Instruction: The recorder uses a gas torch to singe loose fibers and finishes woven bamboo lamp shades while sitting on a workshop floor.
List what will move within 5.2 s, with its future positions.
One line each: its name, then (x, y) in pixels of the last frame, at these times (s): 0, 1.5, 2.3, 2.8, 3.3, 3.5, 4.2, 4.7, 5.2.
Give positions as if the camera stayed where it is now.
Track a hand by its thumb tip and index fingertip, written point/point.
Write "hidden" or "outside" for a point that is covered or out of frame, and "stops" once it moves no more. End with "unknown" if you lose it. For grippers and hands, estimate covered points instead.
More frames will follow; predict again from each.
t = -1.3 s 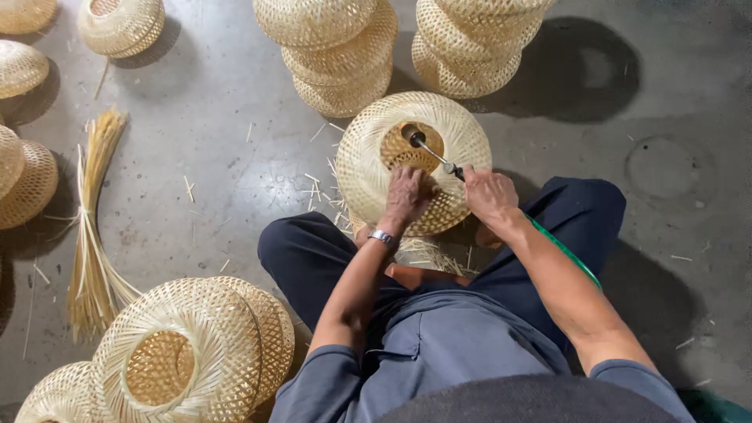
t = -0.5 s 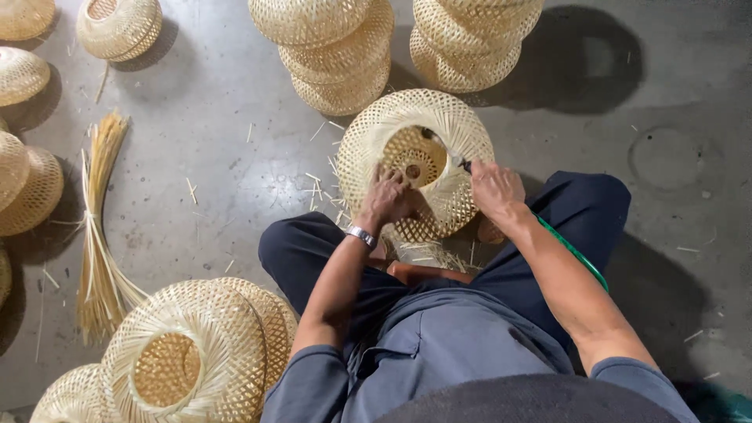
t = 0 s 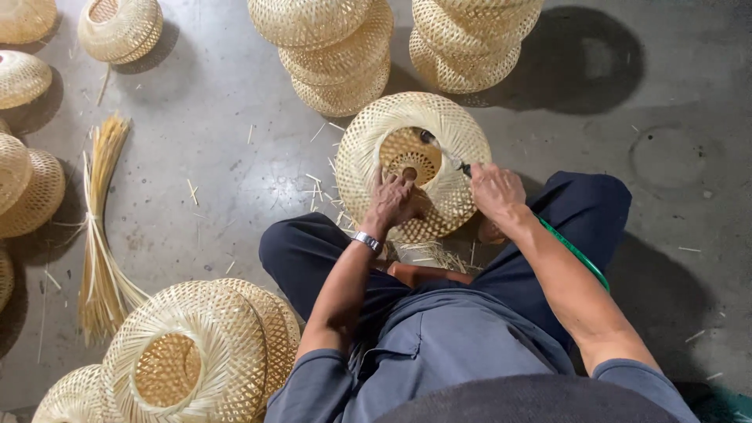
woven bamboo lamp shade: (412, 166) (418, 166) (410, 167) (417, 159) (383, 122) (388, 97) (385, 99) (382, 96) (406, 97)
gas torch with green hose: (458, 163) (454, 164) (457, 163) (463, 158) (461, 130) (462, 112) (452, 137) (443, 112) (447, 153)
left hand: (418, 206)/(411, 184) (433, 213)/(421, 175) (427, 220)/(415, 177) (423, 206)/(416, 168) (440, 198)/(429, 172) (417, 184)/(417, 169) (384, 182)/(390, 163) (389, 184)/(392, 163) (385, 182)/(399, 163)
right hand: (476, 177)/(480, 171) (474, 178)/(479, 174) (483, 176)/(482, 174) (490, 172)/(487, 169) (487, 146)/(489, 145) (490, 121)/(494, 124) (478, 160)/(490, 157) (464, 139)/(479, 122) (472, 164)/(493, 169)

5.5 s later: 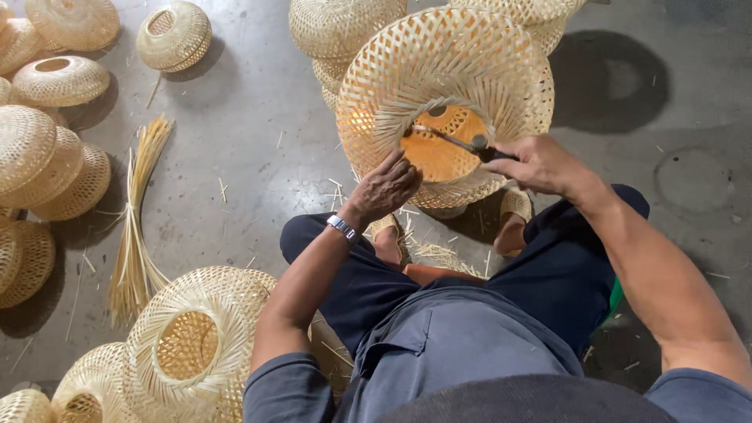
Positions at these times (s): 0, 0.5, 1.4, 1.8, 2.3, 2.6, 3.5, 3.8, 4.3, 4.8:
woven bamboo lamp shade: (444, 106) (427, 130) (421, 111) (407, 118) (435, 146) (414, 144) (400, 159) (403, 161) (386, 122) (349, 75)
gas torch with green hose: (470, 146) (465, 136) (472, 151) (481, 129) (466, 168) (463, 138) (534, 148) (543, 178) (548, 179) (514, 145)
left hand: (408, 190)/(419, 172) (421, 202)/(435, 178) (425, 187)/(437, 172) (422, 190)/(429, 176) (432, 218)/(448, 196) (441, 199)/(448, 179) (421, 201)/(416, 180) (418, 183)/(410, 162) (401, 150)/(386, 145) (307, 86)/(329, 82)
right hand: (490, 167)/(484, 155) (478, 163)/(484, 136) (494, 168)/(495, 158) (503, 151)/(518, 146) (483, 185)/(478, 188) (475, 163)/(484, 136) (561, 177)/(563, 188) (566, 201)/(576, 219) (573, 215)/(566, 221) (537, 196)/(539, 175)

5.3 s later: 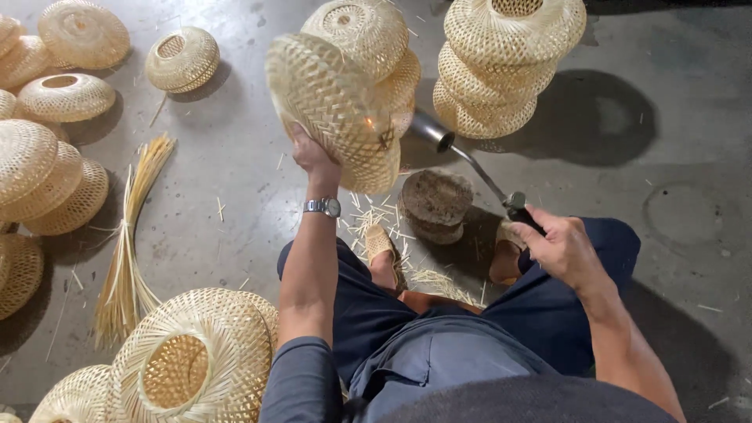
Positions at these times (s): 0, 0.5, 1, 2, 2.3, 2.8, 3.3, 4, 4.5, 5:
woven bamboo lamp shade: (335, 112) (333, 106) (335, 128) (335, 117) (335, 121) (328, 110) (305, 81) (317, 91) (324, 96) (337, 104)
gas torch with green hose: (491, 184) (477, 188) (472, 192) (473, 193) (476, 193) (479, 191) (491, 187) (491, 183) (492, 175) (489, 184)
left hand: (287, 123)/(308, 117) (279, 123)/(312, 122) (294, 126)/(297, 122) (275, 128)/(316, 120) (275, 125)/(311, 120) (271, 129)/(305, 110) (248, 121)/(272, 95) (261, 120)/(299, 105) (258, 126)/(297, 109) (269, 115)/(315, 98)
right hand: (517, 226)/(524, 206) (504, 228)/(503, 210) (503, 231)/(507, 212) (511, 229)/(512, 208) (512, 229)/(509, 209) (516, 224)/(508, 213) (529, 224)/(523, 212) (528, 225)/(523, 212) (524, 214)/(522, 198) (527, 218)/(523, 220)

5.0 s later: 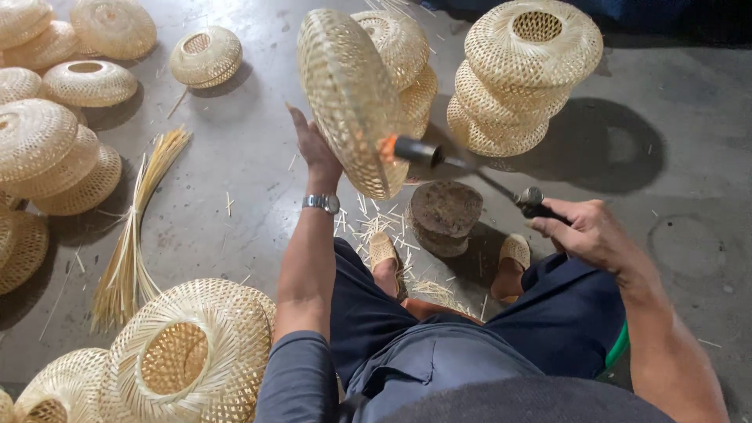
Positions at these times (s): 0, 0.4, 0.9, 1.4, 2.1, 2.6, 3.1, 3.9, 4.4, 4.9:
woven bamboo lamp shade: (354, 103) (357, 104) (359, 102) (362, 113) (376, 125) (388, 154) (394, 164) (383, 179) (397, 187) (387, 183)
gas torch with green hose: (501, 188) (508, 177) (504, 181) (502, 187) (520, 168) (531, 160) (566, 127) (616, 84) (605, 63) (610, 78)
left hand: (288, 110)/(332, 96) (300, 135)/(327, 144) (291, 119)/(337, 111) (301, 126)/(334, 127) (326, 124)/(349, 127) (343, 131)/(352, 153) (346, 163)/(356, 149) (332, 177)/(354, 173) (332, 218)/(355, 209) (331, 238)/(355, 228)
right hand: (537, 223)/(533, 225) (539, 218)/(537, 218) (535, 219)/(532, 206) (541, 223)/(539, 227) (560, 205)/(557, 205) (574, 197)/(571, 194) (625, 159)/(624, 144) (681, 106)/(689, 119) (674, 86)/(687, 99) (677, 101)/(699, 114)

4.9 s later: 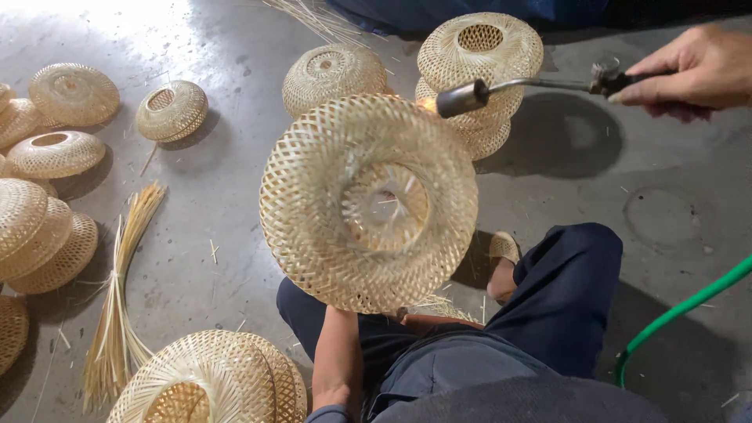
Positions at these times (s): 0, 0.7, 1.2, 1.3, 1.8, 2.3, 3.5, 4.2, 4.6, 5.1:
woven bamboo lamp shade: (368, 203) (347, 178) (324, 164) (322, 162) (321, 157) (325, 148) (306, 154) (330, 139) (341, 148) (370, 176)
gas torch with green hose: (562, 85) (555, 115) (544, 144) (533, 158) (512, 161) (496, 111) (493, 192) (481, 142) (492, 124) (532, 57)
left hand: (319, 265)/(341, 252) (321, 261)/(344, 246) (300, 235)/(325, 220) (298, 231)/(323, 216) (297, 226)/(320, 208) (282, 220)/(307, 200) (282, 185)/(305, 162) (278, 170)/(297, 153) (281, 174)/(302, 165) (296, 183)/(320, 175)
right hand: (624, 100)/(645, 109) (611, 130)/(613, 134) (587, 166)/(591, 168) (582, 176)/(587, 172) (558, 179)/(557, 171) (552, 134)/(546, 126) (544, 206)/(542, 196) (530, 170)/(524, 168) (545, 148)/(541, 142) (599, 70)/(611, 84)

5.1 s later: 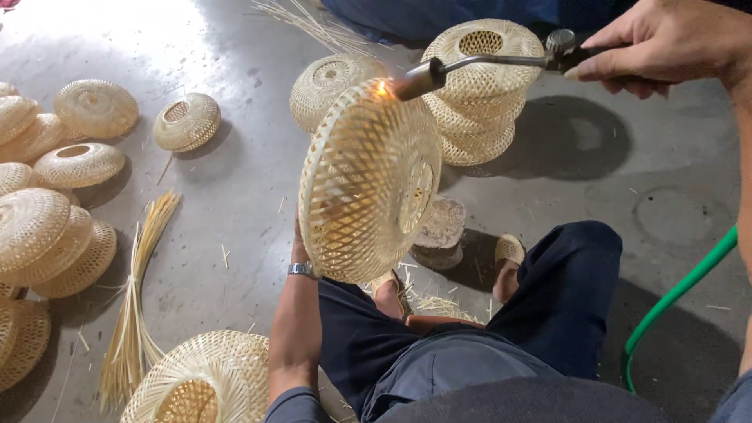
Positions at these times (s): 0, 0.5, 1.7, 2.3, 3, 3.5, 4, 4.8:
woven bamboo lamp shade: (370, 180) (358, 188) (359, 182) (373, 171) (356, 166) (324, 162) (317, 166) (366, 174)
gas torch with green hose: (519, 61) (565, 74) (537, 76) (462, 106) (487, 132) (533, 143) (520, 156) (525, 101)
left hand: (298, 188)/(321, 180) (304, 197)/(329, 189) (311, 196)/(335, 187) (318, 190)/(342, 180) (319, 182)/(344, 167) (302, 210)/(328, 195) (293, 228)/(319, 212) (309, 188)/(332, 175)
right hand: (584, 71)/(597, 84) (619, 88)/(633, 100) (588, 84)/(593, 91) (521, 110)/(515, 103) (543, 137)/(540, 133) (576, 160)/(573, 166) (559, 169)/(558, 174) (562, 119)/(573, 131)

